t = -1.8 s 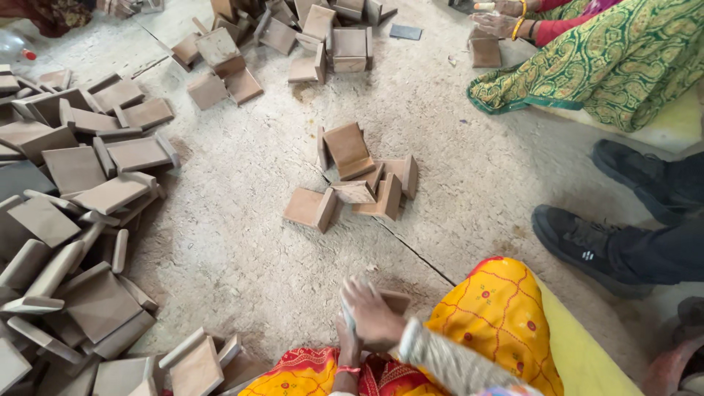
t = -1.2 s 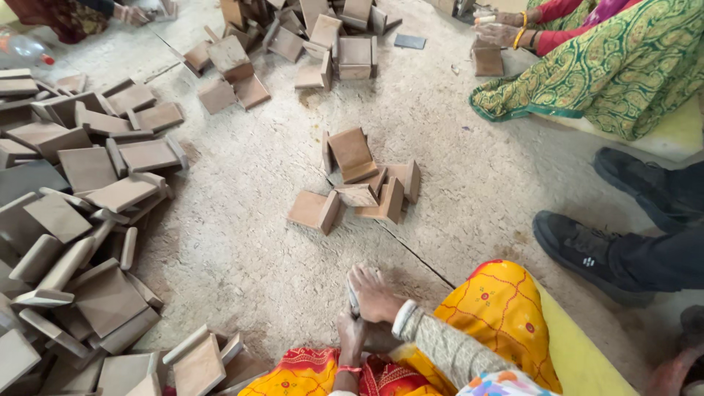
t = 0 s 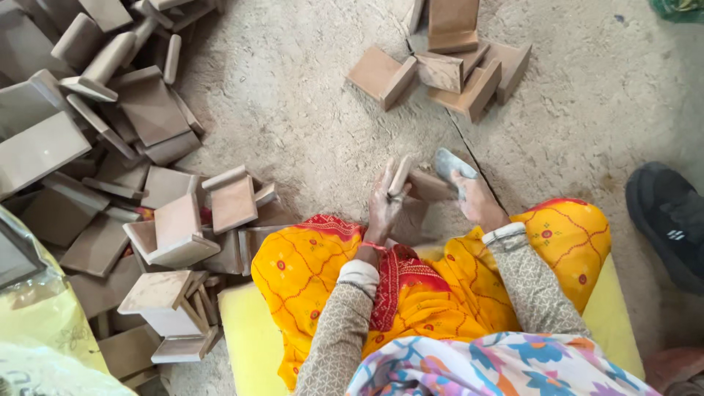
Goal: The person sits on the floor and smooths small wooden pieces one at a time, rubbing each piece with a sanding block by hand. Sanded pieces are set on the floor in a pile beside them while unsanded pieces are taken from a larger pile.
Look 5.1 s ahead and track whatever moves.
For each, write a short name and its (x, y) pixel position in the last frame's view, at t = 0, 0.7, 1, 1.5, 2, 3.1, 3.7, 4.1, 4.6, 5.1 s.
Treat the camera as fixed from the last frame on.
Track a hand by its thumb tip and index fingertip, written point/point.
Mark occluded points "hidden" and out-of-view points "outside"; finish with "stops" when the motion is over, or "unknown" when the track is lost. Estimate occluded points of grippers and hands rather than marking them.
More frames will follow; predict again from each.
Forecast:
grey-blue sanding block: (453, 168) (429, 181) (383, 192) (411, 184) (423, 166) (449, 168) (458, 185) (396, 173) (422, 179) (415, 181)
T-shaped wooden piece: (418, 185) (397, 190) (406, 190) (417, 191) (418, 180) (420, 171) (420, 180) (388, 190) (400, 197) (396, 208)
left hand: (407, 187)/(394, 160) (395, 207)/(368, 171) (391, 197)/(372, 170) (399, 201)/(384, 175) (405, 196)/(392, 168) (407, 190)/(393, 170) (404, 193)/(390, 174) (383, 201)/(373, 169) (399, 204)/(400, 183) (407, 201)/(408, 189)
right hand: (445, 164)/(439, 162) (434, 184)/(434, 162) (398, 199)/(394, 178) (413, 196)/(405, 171) (431, 182)/(421, 154) (446, 174)/(439, 151) (458, 190)/(450, 165) (402, 187)/(397, 161) (423, 205)/(410, 173) (412, 203)/(399, 184)

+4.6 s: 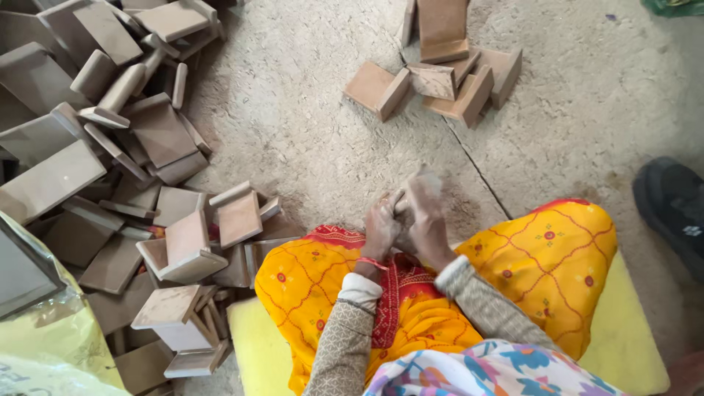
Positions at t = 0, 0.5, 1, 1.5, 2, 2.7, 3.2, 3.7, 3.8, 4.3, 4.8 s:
grey-blue sanding block: (425, 187) (417, 189) (485, 185) (402, 162) (407, 166) (429, 175) (422, 174) (433, 163) (436, 143) (438, 175) (438, 181)
T-shaped wooden piece: (404, 206) (400, 217) (376, 194) (393, 205) (416, 214) (425, 214) (416, 227) (423, 225) (423, 220) (411, 211) (408, 217)
left hand: (404, 212)/(403, 192) (411, 209)/(412, 197) (370, 186)/(371, 180) (380, 186)/(403, 181) (430, 207)/(442, 190) (413, 184)/(431, 186) (410, 185)/(430, 184) (414, 190)/(433, 193) (414, 192)/(433, 194) (411, 200)/(424, 190) (430, 214)/(428, 190)
right hand: (427, 212)/(412, 181) (415, 211)/(401, 192) (498, 190)/(495, 166) (421, 180)/(382, 166) (432, 197)/(398, 175) (429, 184)/(405, 172) (434, 203)/(404, 193) (436, 206)/(409, 188) (439, 199)/(412, 181) (421, 207)/(412, 197) (417, 192)/(404, 182)

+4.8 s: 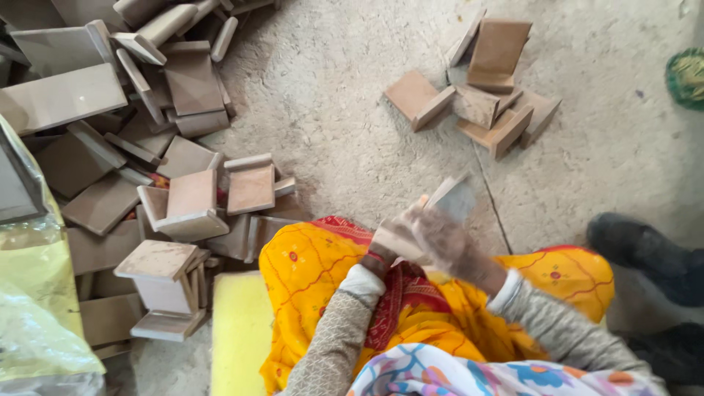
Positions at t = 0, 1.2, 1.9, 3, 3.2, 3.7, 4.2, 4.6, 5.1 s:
grey-blue sanding block: (453, 201) (459, 205) (444, 211) (446, 213) (454, 213) (435, 223) (429, 224) (428, 231) (458, 207)
T-shaped wooden piece: (407, 230) (414, 195) (407, 191) (413, 194) (411, 193) (395, 200) (397, 200) (396, 201) (374, 164)
left hand: (430, 232)/(432, 209) (391, 178)/(412, 175) (381, 175)/(399, 170) (388, 179)/(397, 172) (384, 178)/(389, 170) (384, 183)/(379, 180) (386, 184)/(378, 181) (379, 182)/(370, 180) (334, 157)/(344, 149)
right hand: (430, 207)/(420, 194) (443, 224)/(444, 182) (435, 226)/(429, 192) (453, 234)/(440, 201) (458, 230)/(459, 192) (406, 239)/(408, 218) (408, 246)/(404, 224) (400, 247)/(400, 225) (460, 218)/(456, 191)

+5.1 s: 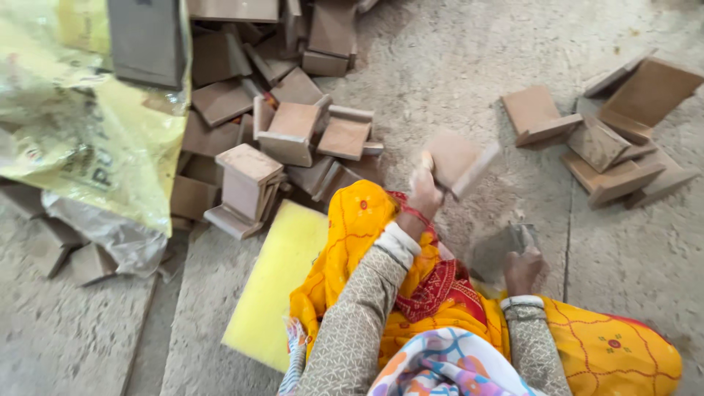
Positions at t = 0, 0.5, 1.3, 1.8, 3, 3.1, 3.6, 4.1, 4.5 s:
grey-blue sanding block: (520, 240) (515, 232) (573, 223) (598, 244) (601, 245) (602, 242) (590, 250) (566, 243) (545, 230)
T-shaped wooden piece: (459, 163) (295, 151) (292, 173) stops
T-shaped wooden piece: (612, 181) (612, 181) (612, 181) (612, 181) (464, 233) (465, 233) (480, 220) (470, 209) (493, 209)
left hand: (422, 142)/(434, 139) (257, 133)/(237, 136) (348, 132)/(351, 118) (540, 194)/(540, 173) (433, 261)/(435, 225) (435, 256)/(436, 219) (468, 188)/(486, 156) (455, 200)/(433, 173) (472, 246)/(472, 197)
right hand: (518, 252)/(525, 224) (507, 235)/(511, 211) (590, 230)/(591, 231) (620, 240)/(615, 228) (578, 260)/(595, 239) (579, 259)/(595, 238) (576, 263)/(584, 241) (559, 242)/(569, 231) (543, 245)/(555, 220)

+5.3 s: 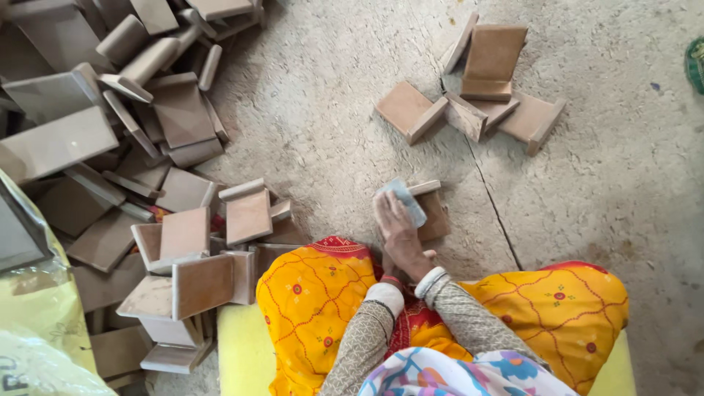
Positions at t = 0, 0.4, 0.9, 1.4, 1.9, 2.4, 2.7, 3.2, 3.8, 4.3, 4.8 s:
grey-blue sanding block: (403, 204) (412, 201) (444, 206) (420, 252) (390, 177) (424, 180) (406, 212) (422, 171) (429, 158) (420, 179) (405, 204)
T-shaped wooden piece: (426, 211) (430, 207) (422, 208) (422, 208) (422, 208) (440, 207) (445, 202) (457, 196) (461, 189) (457, 195) (447, 199)
left hand: (402, 239)/(404, 208) (421, 242)/(408, 212) (428, 220)/(408, 196) (416, 236)/(428, 230) (389, 209)/(400, 184) (426, 207)/(433, 179) (420, 237)/(420, 208) (446, 202)/(435, 165) (454, 188)/(441, 152) (443, 206)/(433, 171) (424, 240)/(415, 207)
right hand: (400, 222)/(389, 194) (412, 214)/(406, 187) (453, 216)/(448, 195) (431, 241)/(417, 229) (429, 211)/(450, 191) (409, 235)/(428, 190) (434, 206)/(456, 177) (438, 198)/(464, 178) (437, 204)/(458, 182) (434, 206)/(456, 184) (430, 205)/(454, 184)

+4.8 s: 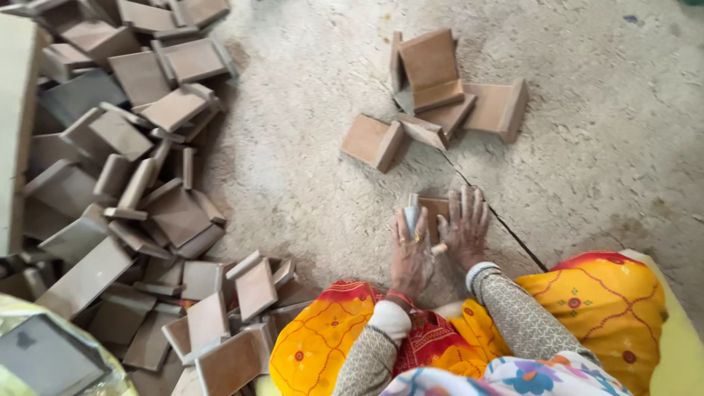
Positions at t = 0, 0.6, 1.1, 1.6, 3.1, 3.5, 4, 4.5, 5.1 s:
grey-blue sanding block: (411, 221) (408, 216) (409, 185) (401, 227) (405, 200) (404, 232) (403, 221) (400, 243) (392, 245)
T-shaped wooden piece: (435, 217) (435, 218) (440, 213) (431, 212) (434, 217) (426, 249) (431, 241) (434, 241) (426, 249)
left hand: (442, 251)/(422, 221) (441, 237)/(420, 207) (445, 209)/(419, 184) (434, 247)/(418, 224) (431, 213)/(425, 202) (434, 249)/(414, 221) (438, 237)/(411, 204) (448, 262)/(422, 229) (434, 257)/(405, 223)
right hand: (438, 214)/(454, 186) (434, 210)/(450, 181) (435, 214)/(449, 185) (434, 217)/(451, 191) (427, 223)/(443, 187) (439, 227)/(433, 211) (445, 237)/(444, 228) (448, 233)/(444, 227) (443, 240)/(438, 232)

